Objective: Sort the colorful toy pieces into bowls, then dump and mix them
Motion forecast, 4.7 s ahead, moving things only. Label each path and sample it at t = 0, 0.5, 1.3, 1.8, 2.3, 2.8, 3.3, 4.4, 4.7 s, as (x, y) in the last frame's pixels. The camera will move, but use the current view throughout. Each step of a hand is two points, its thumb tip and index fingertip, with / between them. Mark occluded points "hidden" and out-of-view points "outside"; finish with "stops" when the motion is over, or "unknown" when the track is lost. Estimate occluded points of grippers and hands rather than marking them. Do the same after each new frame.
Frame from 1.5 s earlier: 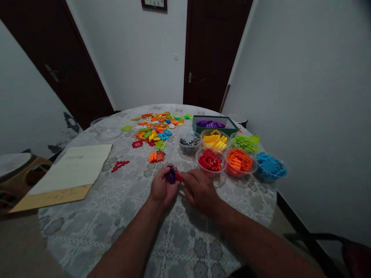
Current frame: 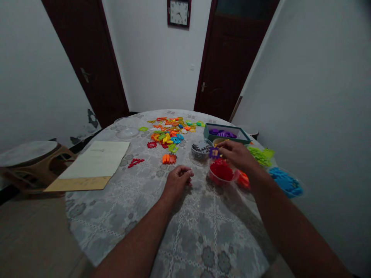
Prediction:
red triangle piece: (136, 162) (136, 162) (169, 158) (174, 160) (175, 167) (176, 175) (175, 163) (170, 163) (172, 170)
gray gear piece: hidden hidden hidden hidden (182, 161) (185, 170) (204, 140) hidden hidden
orange ridged piece: (168, 159) (168, 159) hidden hidden (181, 173) (179, 169) (177, 166) (176, 172) (176, 171)
left hand: (193, 173)/(192, 173) (157, 163)/(156, 156) (170, 161)/(167, 152) (175, 164)/(173, 156) (178, 157)/(182, 159) (182, 165)/(183, 165) (187, 169)/(183, 160) (184, 162)/(181, 157) (176, 159)/(181, 160)
right hand: (221, 149)/(217, 147) (188, 179)/(182, 175) (182, 187)/(176, 186) (182, 188)/(176, 187) (189, 176)/(190, 160) (191, 173)/(191, 164) (208, 138)/(208, 136) (200, 160)/(197, 159) (204, 169)/(198, 168)

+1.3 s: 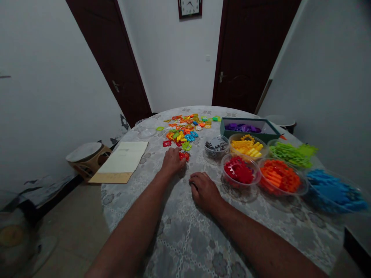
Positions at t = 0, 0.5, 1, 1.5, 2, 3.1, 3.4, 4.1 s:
red triangle piece: (183, 156) (187, 158) (184, 166) (186, 174) (185, 162) (180, 162) (182, 169) (186, 168)
gray gear piece: hidden hidden (191, 160) (196, 169) (216, 137) hidden hidden hidden
flat orange toothed piece: hidden hidden hidden hidden hidden (202, 157) (202, 164) (239, 164)
orange ridged piece: hidden hidden (189, 172) (188, 168) (187, 165) (185, 171) (186, 170) (191, 169)
left hand: (183, 158)/(181, 150) (189, 161)/(187, 154) (187, 156)/(193, 158) (192, 164)/(194, 164) (197, 168)/(194, 158) (193, 161)/(192, 155) (186, 158)/(192, 158) (189, 167)/(193, 158)
right hand: (194, 186)/(188, 184) (193, 187)/(188, 185) (199, 176)/(201, 159) (201, 173)/(201, 163) (221, 134)/(221, 132) (209, 160)/(206, 158) (213, 170)/(206, 169) (249, 170)/(243, 167)

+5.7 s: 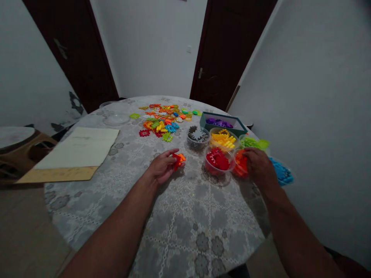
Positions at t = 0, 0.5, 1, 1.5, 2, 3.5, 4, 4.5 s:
red triangle piece: (176, 161) (180, 164) (185, 166) (189, 164) hidden hidden hidden hidden
orange ridged piece: (181, 160) (186, 161) (206, 150) (223, 140) stops
bunch of mixed colorful pieces: (158, 127) (158, 127) (158, 127) (158, 127) (158, 127) (161, 130) (161, 132) (159, 146)
left hand: (179, 160)/(179, 150) (184, 162)/(185, 152) (190, 164)/(188, 157) (194, 165)/(193, 165) (198, 171)/(197, 171) (162, 121)/(154, 117) (168, 123)/(162, 120) (169, 135)/(164, 131)
right hand: (247, 158)/(239, 156) (205, 169)/(199, 161) (211, 151)/(208, 149) (213, 150)/(209, 148) (225, 155)/(222, 155) (151, 218)/(158, 214) unknown

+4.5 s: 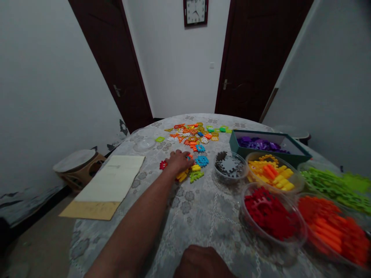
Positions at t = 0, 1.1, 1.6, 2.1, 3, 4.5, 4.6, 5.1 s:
bunch of mixed colorful pieces: (183, 171) (188, 187) (188, 187) (188, 187) (187, 202) (191, 196) (191, 197) (192, 200)
blue toothed pieces: (201, 161) (203, 161) (203, 167) (203, 167) (210, 196) (214, 205) (213, 203) (213, 206)
left hand: (194, 160)/(189, 154) (204, 152)/(197, 146) (202, 159)/(196, 156) (205, 155)/(199, 150) (216, 204)/(215, 190) (207, 218)/(201, 207) (205, 217)/(199, 207) (184, 216)/(193, 199)

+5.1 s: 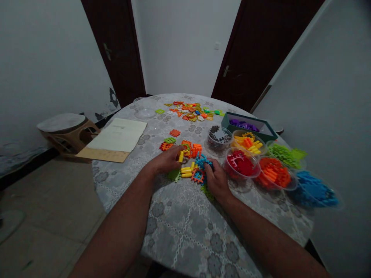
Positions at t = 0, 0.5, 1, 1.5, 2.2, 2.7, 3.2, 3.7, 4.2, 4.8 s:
blue toothed pieces: (202, 161) (199, 162) (195, 152) (201, 159) (326, 176) hidden hidden hidden hidden hidden
orange square frame piece: (198, 176) (198, 176) (198, 176) (198, 176) (198, 176) (198, 176) (197, 173) (250, 161) (275, 170) hidden
yellow toothed frame piece: hidden hidden hidden hidden (187, 160) (187, 160) (190, 163) (188, 155) (181, 150) (195, 161)
left hand: (181, 164)/(188, 155) (192, 160)/(198, 160) (198, 156)/(196, 154) (197, 157)/(193, 156) (176, 138)/(173, 140) (181, 145)/(181, 145) (192, 169)/(196, 161) (190, 156)/(188, 158) (186, 149)/(186, 147) (195, 155)/(194, 155)
right hand: (206, 164)/(203, 162) (200, 167)/(196, 159) (195, 169)/(191, 162) (209, 162)/(207, 154) (331, 176)/(327, 170) (320, 179)/(315, 172) (199, 179)/(198, 168) (248, 167)/(249, 155) (285, 172)/(286, 165) (208, 171)/(204, 159)

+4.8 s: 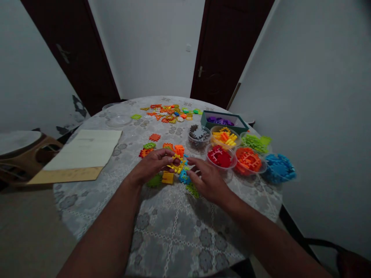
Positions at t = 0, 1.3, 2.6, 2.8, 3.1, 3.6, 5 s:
orange ridged piece: (224, 137) hidden hidden hidden hidden (247, 138) hidden
yellow ridged piece: hidden (179, 168) (223, 133) hidden hidden hidden hidden
left hand: (175, 158)/(175, 158) (142, 145)/(143, 147) (144, 145)/(145, 148) (144, 145)/(145, 148) (145, 145)/(145, 147) (145, 145)/(144, 147) (146, 146)/(147, 149)
right hand: (190, 172)/(185, 161) (179, 171)/(176, 164) (223, 133)/(225, 132) (222, 136)/(224, 134) (226, 132)/(226, 133) (250, 136)/(247, 134) (167, 184)/(164, 168)

